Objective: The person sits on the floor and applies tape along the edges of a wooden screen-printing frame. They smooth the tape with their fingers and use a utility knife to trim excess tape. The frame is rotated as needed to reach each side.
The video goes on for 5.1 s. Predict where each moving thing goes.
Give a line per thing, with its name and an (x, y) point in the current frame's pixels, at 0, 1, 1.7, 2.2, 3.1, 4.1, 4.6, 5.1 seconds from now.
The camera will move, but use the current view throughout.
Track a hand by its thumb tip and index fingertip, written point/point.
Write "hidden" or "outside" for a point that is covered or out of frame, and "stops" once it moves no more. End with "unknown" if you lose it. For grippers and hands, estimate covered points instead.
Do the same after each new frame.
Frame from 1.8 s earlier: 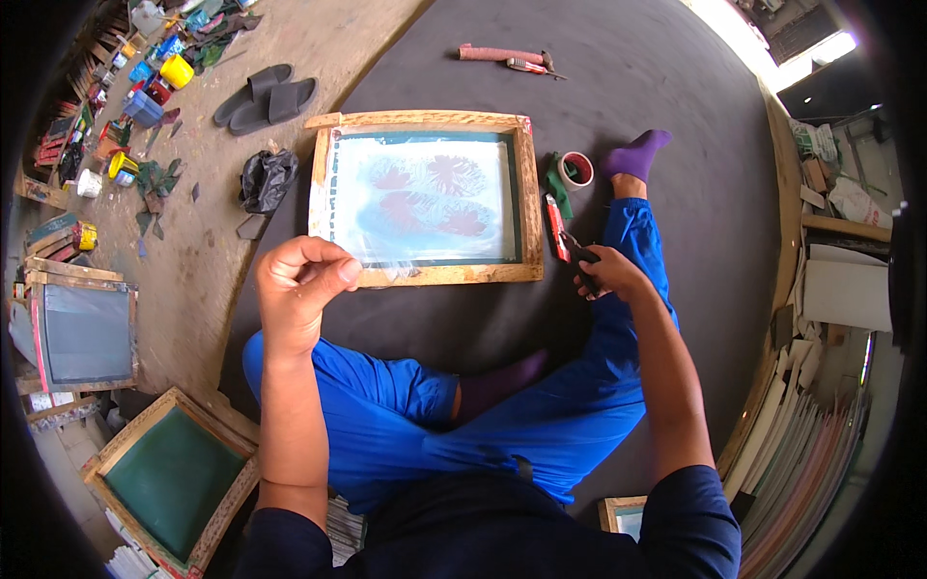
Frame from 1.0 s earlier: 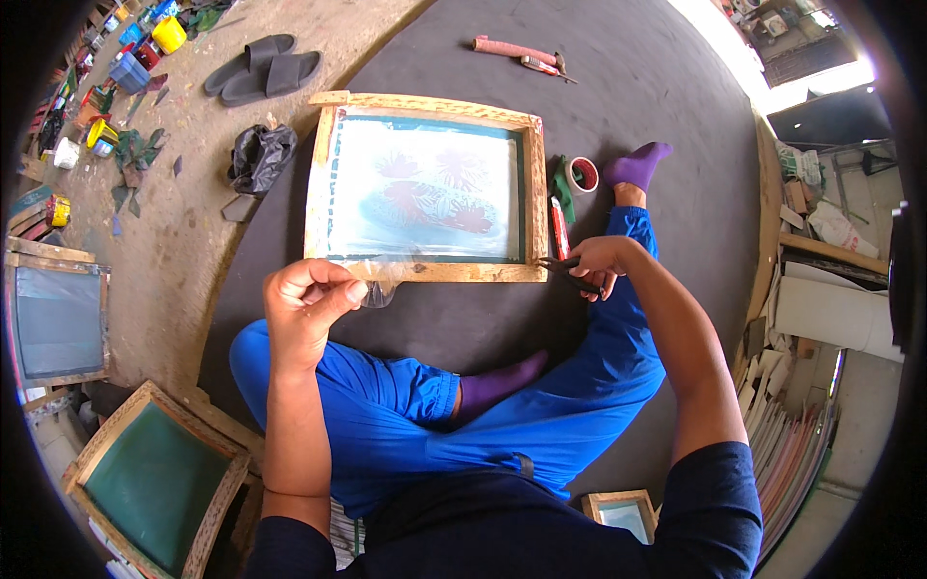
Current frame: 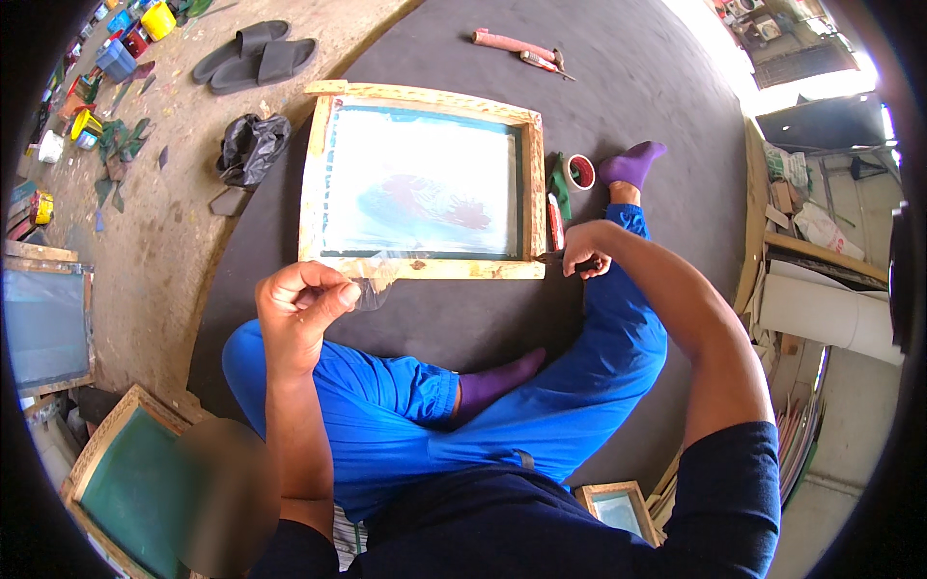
black-handled pliers: (562, 259) (535, 279) (498, 257) (297, 159) (450, 211) (536, 268) stops
strip of clear tape: (375, 278) (393, 297) (331, 297) (287, 293) (311, 288) (349, 291) (345, 294) (344, 296)
left hand: (350, 289)/(340, 280) (358, 290)/(354, 285) (302, 293)/(295, 288) (262, 303)/(259, 305) (281, 304)/(276, 302) (336, 289)/(331, 288) (333, 291)/(327, 289) (330, 295)/(324, 293)
right hand: (564, 278)/(571, 270) (528, 293)/(537, 295) (489, 269)/(495, 268) (295, 170)/(310, 168) (468, 206)/(439, 193) (532, 283)/(544, 269) (531, 282)/(540, 278) (529, 282)/(539, 277)

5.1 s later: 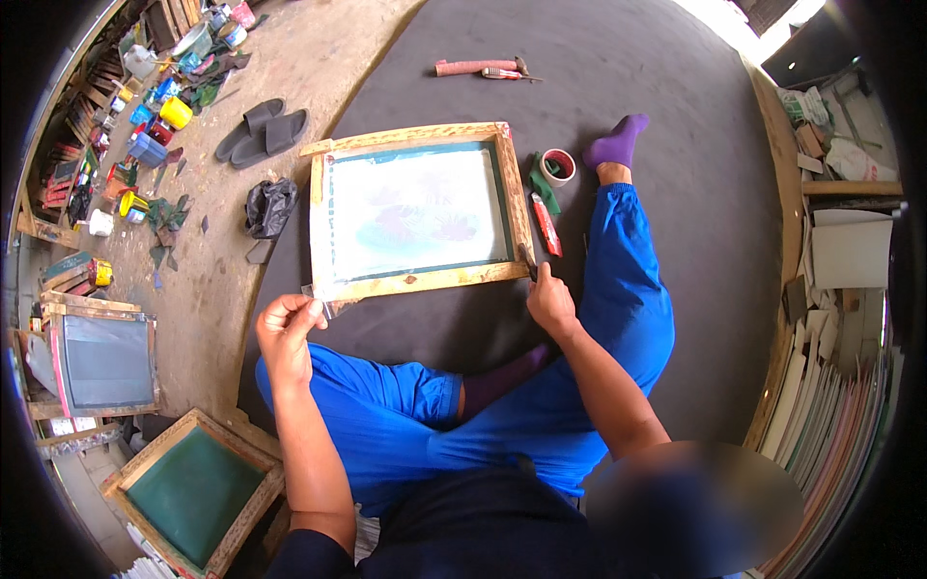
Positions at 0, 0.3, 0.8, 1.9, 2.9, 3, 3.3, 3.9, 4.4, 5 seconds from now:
black-handled pliers: (532, 266) (555, 263) hidden hidden hidden hidden hidden hidden hidden hidden
strip of clear tape: (327, 305) (328, 305) (376, 290) (376, 294) (412, 270) (411, 271) (417, 269) (423, 270) (423, 265) (412, 264)
left hand: (316, 305)/(313, 304) (318, 302)/(314, 301) (356, 281)/(350, 273) (277, 257)/(266, 250) (284, 272)/(279, 268) (285, 272)/(280, 269) (299, 275)/(294, 268) (317, 279)/(316, 279) (322, 280)/(321, 278) (302, 276)/(301, 275)
right hand: (533, 285)/(543, 278) (548, 271)/(559, 264) (519, 250)/(529, 235) (465, 325)/(464, 317) (540, 264)/(543, 264) (541, 262)/(543, 263) (547, 251)/(547, 251) (543, 245)/(544, 245) (536, 246)/(538, 243) (520, 251)/(528, 238)

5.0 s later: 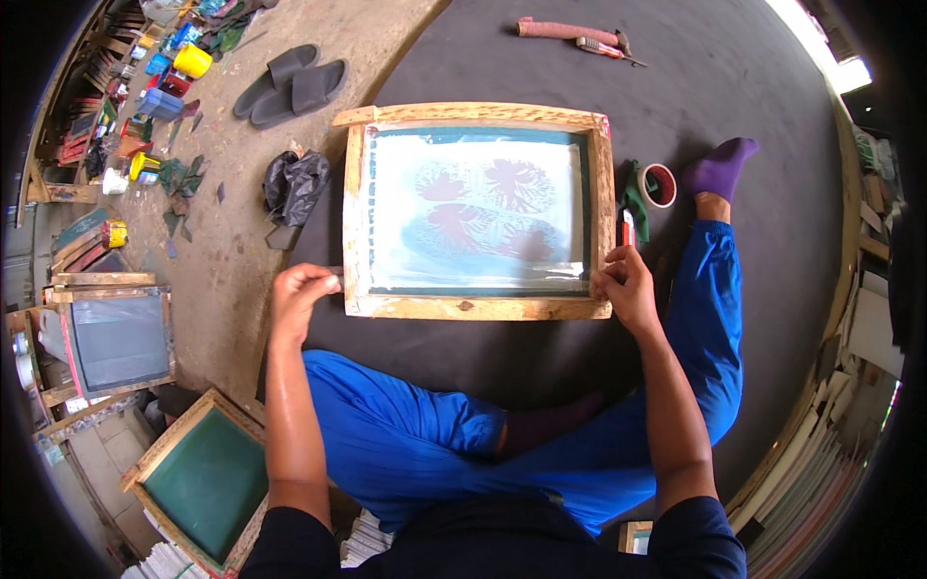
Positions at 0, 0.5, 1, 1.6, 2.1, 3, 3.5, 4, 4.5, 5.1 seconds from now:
strip of clear tape: (469, 279) (404, 272) (406, 286) (408, 288) (404, 286) (364, 344) (402, 298) (420, 312) (466, 293) (471, 282)
left hand: (332, 279)/(330, 276) (220, 305)/(214, 292) (234, 314)/(226, 307) (243, 321)/(235, 312) (245, 330)/(239, 320) (250, 393)/(238, 376) (231, 298)/(231, 294) (239, 283)/(239, 283) (298, 275)/(291, 272) (347, 279)/(342, 268)
right hand: (596, 276)/(607, 262) (531, 285)/(552, 266) (546, 277)/(553, 267) (549, 277)/(551, 270) (530, 262)/(525, 258) (402, 336)/(398, 319) (531, 322)/(524, 307) (560, 350)/(561, 330) (618, 300)/(614, 295) (608, 281)/(608, 277)

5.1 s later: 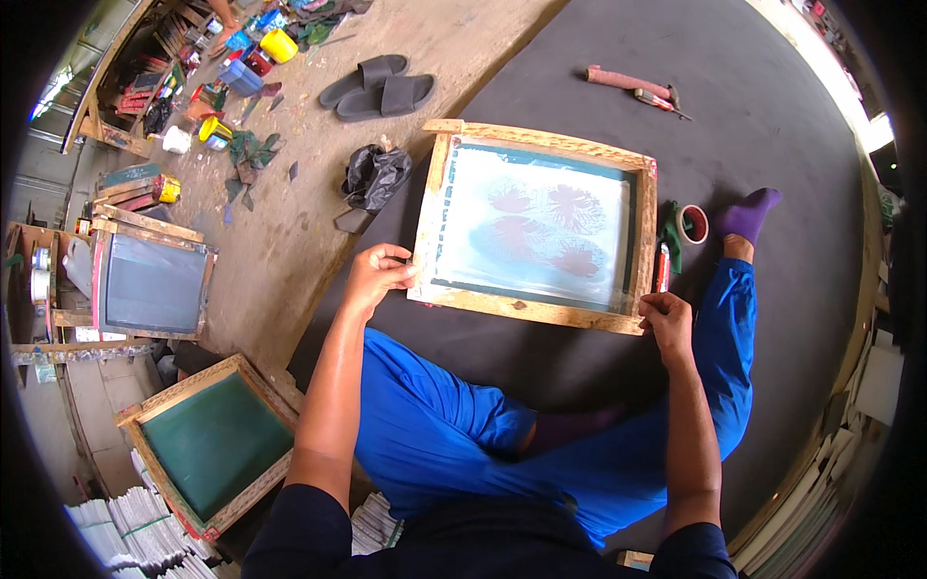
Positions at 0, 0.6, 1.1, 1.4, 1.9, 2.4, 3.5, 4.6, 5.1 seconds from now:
left hand: (412, 267)/(408, 257) (417, 272)/(414, 258) (421, 278)/(420, 273) (419, 277)/(421, 274) (425, 274)/(425, 274) (421, 279)/(423, 281) (431, 285)/(428, 284) stops
right hand: (642, 304)/(642, 301) (637, 304)/(643, 300) (634, 312)/(634, 304) (634, 309)/(634, 302) (636, 311)/(629, 305) (636, 310)/(629, 308) (628, 312)/(630, 317) stops

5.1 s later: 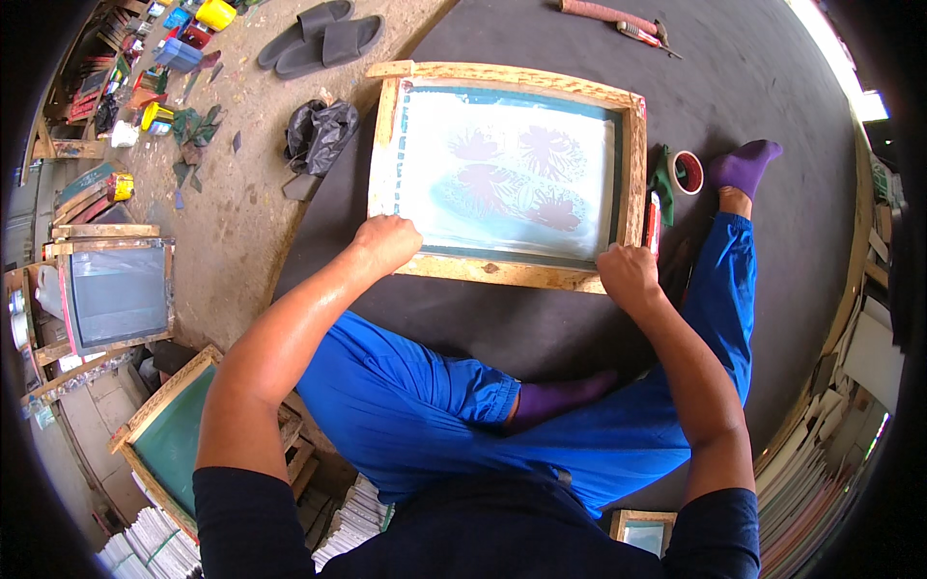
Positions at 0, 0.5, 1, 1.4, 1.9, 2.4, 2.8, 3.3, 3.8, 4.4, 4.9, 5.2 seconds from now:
left hand: (397, 254)/(394, 248) (396, 246)/(393, 246) (398, 244)/(395, 243) (398, 244)/(396, 244) (399, 242)/(396, 242) (395, 236)/(392, 234) (440, 271)/(438, 233) (417, 282)/(421, 247) (446, 283)/(449, 248) (372, 219)/(362, 213) (385, 225)/(374, 219) (384, 222)/(376, 226)
right hand: (611, 265)/(613, 270) (612, 264)/(613, 270) (615, 264)/(616, 269) (617, 267)/(619, 272) (617, 268)/(617, 271) (622, 266)/(623, 268) (589, 278)/(590, 251) (582, 295)/(592, 266) (570, 295)/(581, 262) (501, 292)/(513, 256) (414, 295)/(421, 249) (402, 295)/(402, 247)

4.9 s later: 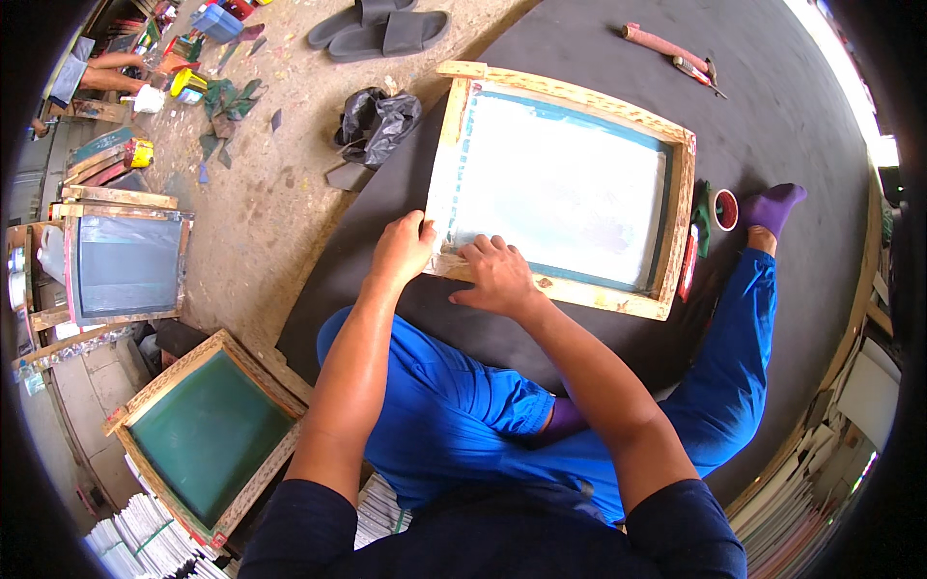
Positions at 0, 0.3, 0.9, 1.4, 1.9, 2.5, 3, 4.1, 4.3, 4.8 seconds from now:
left hand: (434, 226)/(421, 219) (435, 223)/(423, 226) (434, 223)/(424, 225) (435, 223)/(424, 224) (433, 221)/(423, 225) (513, 291)/(506, 254) (620, 321)/(612, 287) (639, 310)/(637, 282) (640, 305)/(641, 264) (629, 316)/(619, 285)
right hand: (457, 301)/(467, 256) (446, 300)/(449, 251) (443, 291)/(455, 242) (436, 291)/(445, 252) (450, 285)/(450, 249) (546, 294)/(573, 275) (665, 291)/(669, 270) (686, 298)/(677, 278) (694, 298)/(685, 276) (642, 314)/(642, 285)

